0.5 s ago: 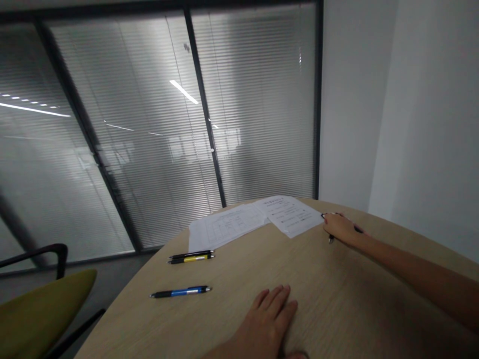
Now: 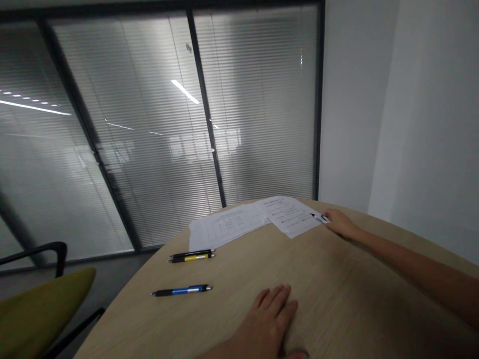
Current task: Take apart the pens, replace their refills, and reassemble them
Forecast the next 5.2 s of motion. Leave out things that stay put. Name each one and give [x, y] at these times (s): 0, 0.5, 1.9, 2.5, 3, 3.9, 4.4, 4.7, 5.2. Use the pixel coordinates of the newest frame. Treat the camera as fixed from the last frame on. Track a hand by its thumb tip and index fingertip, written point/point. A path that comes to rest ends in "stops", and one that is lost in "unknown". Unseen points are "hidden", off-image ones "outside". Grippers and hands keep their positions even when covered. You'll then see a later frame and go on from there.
white pen with black grip: [323, 219] hidden [324, 221] [333, 227] stops
blue pen barrel: [183, 290] [183, 290] [183, 290] [183, 290] [183, 290] [183, 292] [186, 293] [227, 277] [299, 289]
black rubber pen grip: [164, 292] [164, 292] [164, 292] [164, 292] [164, 292] hidden hidden hidden [322, 300]

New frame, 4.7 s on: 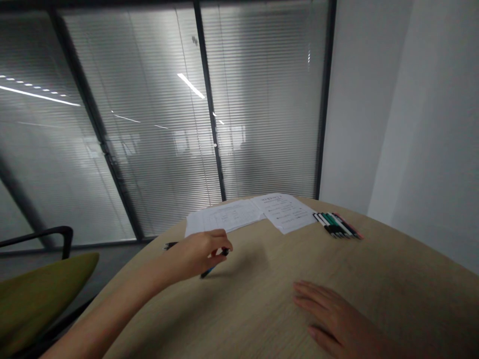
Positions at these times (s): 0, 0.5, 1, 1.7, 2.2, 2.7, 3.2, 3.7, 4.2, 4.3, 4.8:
blue pen barrel: [213, 264] [281, 279] [285, 280] [287, 295] [254, 301] [234, 302] [232, 295] [231, 286] [231, 284] [231, 284] [244, 290]
metal pen tip cone: hidden hidden hidden hidden [260, 357] [231, 348] [231, 337] [235, 324] [238, 321] [239, 320] [250, 333]
black rubber pen grip: hidden [304, 292] [307, 284] [305, 317] [256, 327] [231, 327] [231, 315] [232, 306] [234, 303] [234, 302] [246, 313]
left hand: [223, 257]/[231, 256] [253, 267]/[257, 264] [257, 284]/[259, 275] [265, 268]/[273, 274] [252, 264]/[256, 267] [242, 248]/[230, 271] [239, 244]/[226, 266] [229, 232]/[221, 259] [228, 233]/[219, 259] [228, 234]/[219, 259] [234, 235]/[240, 261]
right hand: [311, 332]/[292, 305] [312, 307]/[296, 286] [316, 288]/[312, 296] [317, 338]/[309, 332] [316, 332]/[301, 321] [317, 333]/[294, 299] stops

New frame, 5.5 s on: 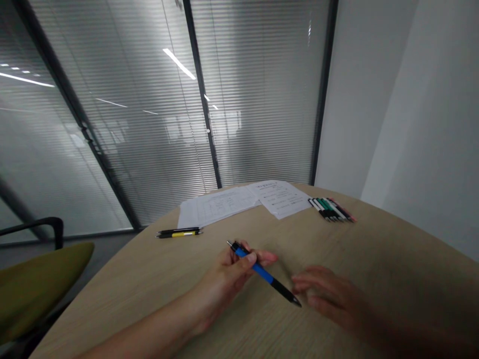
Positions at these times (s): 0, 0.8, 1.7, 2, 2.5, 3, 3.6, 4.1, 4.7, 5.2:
blue pen barrel: [263, 272] [281, 257] [283, 264] [285, 267] [286, 262] [282, 264] [280, 268] [281, 257] [281, 263] [281, 264]
black rubber pen grip: [282, 289] [304, 258] [305, 262] [307, 263] [309, 261] [305, 261] [303, 270] [304, 258] stops
left hand: [258, 256]/[250, 254] [260, 267]/[253, 259] [260, 259]/[252, 271] [261, 262]/[252, 276] [262, 267]/[257, 267] [258, 277]/[260, 274] [254, 257]/[248, 275] [260, 261]/[259, 260] [261, 263]/[262, 275] [265, 277]/[260, 265]
right hand: [308, 301]/[292, 288] [312, 254]/[323, 281] [316, 254]/[327, 280] [317, 255]/[327, 280] [320, 256]/[319, 267] [313, 254]/[326, 279] [313, 266]/[324, 289] [311, 255]/[318, 276] stops

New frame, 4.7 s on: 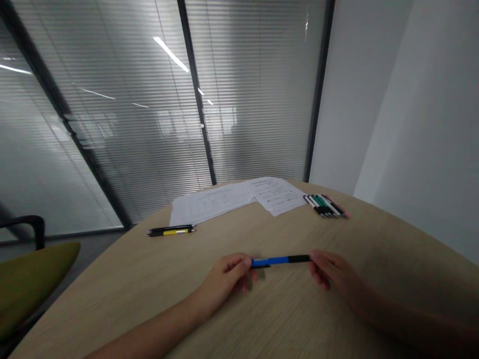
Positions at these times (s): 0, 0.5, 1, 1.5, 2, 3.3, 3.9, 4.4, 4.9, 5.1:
blue pen barrel: [277, 260] [276, 262] [276, 264] [275, 262] [274, 262] [275, 261] [275, 263] [276, 265] [276, 281] [275, 282]
black rubber pen grip: [299, 258] [299, 259] [298, 261] [298, 260] [297, 258] [296, 258] [297, 260] [297, 262] [294, 270] [295, 271]
left hand: [256, 261]/[257, 273] [260, 276]/[256, 263] [257, 262]/[258, 274] [258, 265]/[256, 268] [260, 271]/[255, 253] [257, 264]/[253, 270] [260, 277]/[256, 263] [256, 259]/[255, 285] [267, 298]/[264, 278] [268, 303]/[269, 296]

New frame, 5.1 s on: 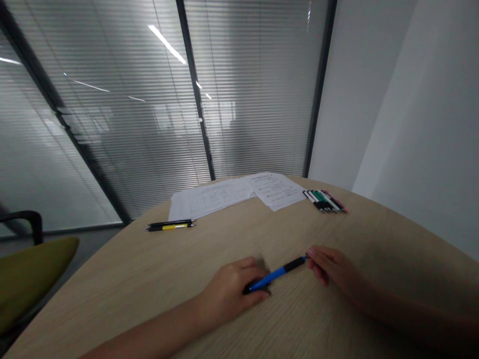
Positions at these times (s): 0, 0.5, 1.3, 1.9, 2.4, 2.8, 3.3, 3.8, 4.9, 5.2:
blue pen barrel: [274, 275] [269, 263] [266, 260] [274, 274] [274, 275] [263, 259] [259, 251] [277, 281] [275, 285] [275, 285]
thin pen refill: hidden hidden hidden hidden hidden [307, 240] [308, 226] [300, 226] [285, 263] [283, 258]
metal pen tip cone: hidden [308, 245] hidden hidden hidden [319, 259] stops
black rubber pen grip: [294, 264] [289, 257] [286, 255] [298, 272] [297, 270] [284, 249] [276, 239] [298, 277] stops
left hand: [267, 296]/[268, 289] [258, 274]/[265, 270] [254, 272]/[262, 268] [261, 282]/[270, 275] [262, 283]/[270, 276] [255, 271]/[259, 268] [251, 262]/[256, 266] [265, 292]/[273, 280] [258, 271]/[259, 275] [253, 264]/[255, 271]
right hand: [304, 250]/[310, 270] [311, 243]/[309, 257] [333, 259]/[318, 263] [329, 261]/[312, 266] [320, 263]/[318, 270] [323, 234]/[324, 241] [326, 223]/[326, 227] [317, 231]/[318, 236] [312, 262]/[310, 267] [312, 255]/[310, 260]

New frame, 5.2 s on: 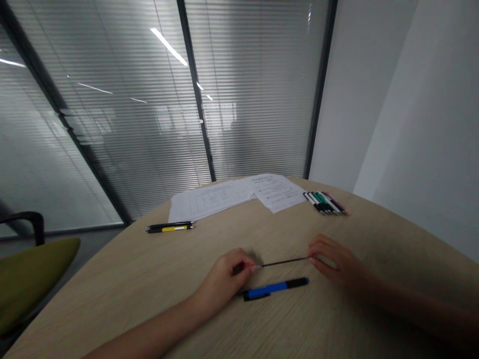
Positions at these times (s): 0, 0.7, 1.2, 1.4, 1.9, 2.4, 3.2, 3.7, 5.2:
blue pen barrel: [275, 288] [275, 288] [275, 288] [275, 288] [277, 272] [262, 252] [270, 262] [273, 267] [255, 254]
thin pen refill: [283, 262] [261, 253] stops
small pen spring: hidden [308, 244] hidden hidden hidden [315, 260] stops
black rubber pen grip: [296, 282] [296, 282] [296, 282] [297, 282] [300, 266] [306, 238] [309, 244] stops
left hand: [253, 267]/[254, 274] [240, 260]/[242, 264] [246, 261]/[247, 265] [258, 284]/[254, 276] [259, 284]/[257, 280] [251, 265]/[250, 269] [254, 274]/[254, 272] [250, 271]/[254, 268] [243, 245]/[246, 239]
right hand: [312, 258]/[311, 263] [315, 241]/[313, 244] [312, 258]/[305, 254] [308, 279]/[300, 273] [312, 264]/[307, 263] [316, 239]/[312, 238] [315, 243]/[308, 241] [315, 245]/[304, 239] [315, 248]/[301, 235]

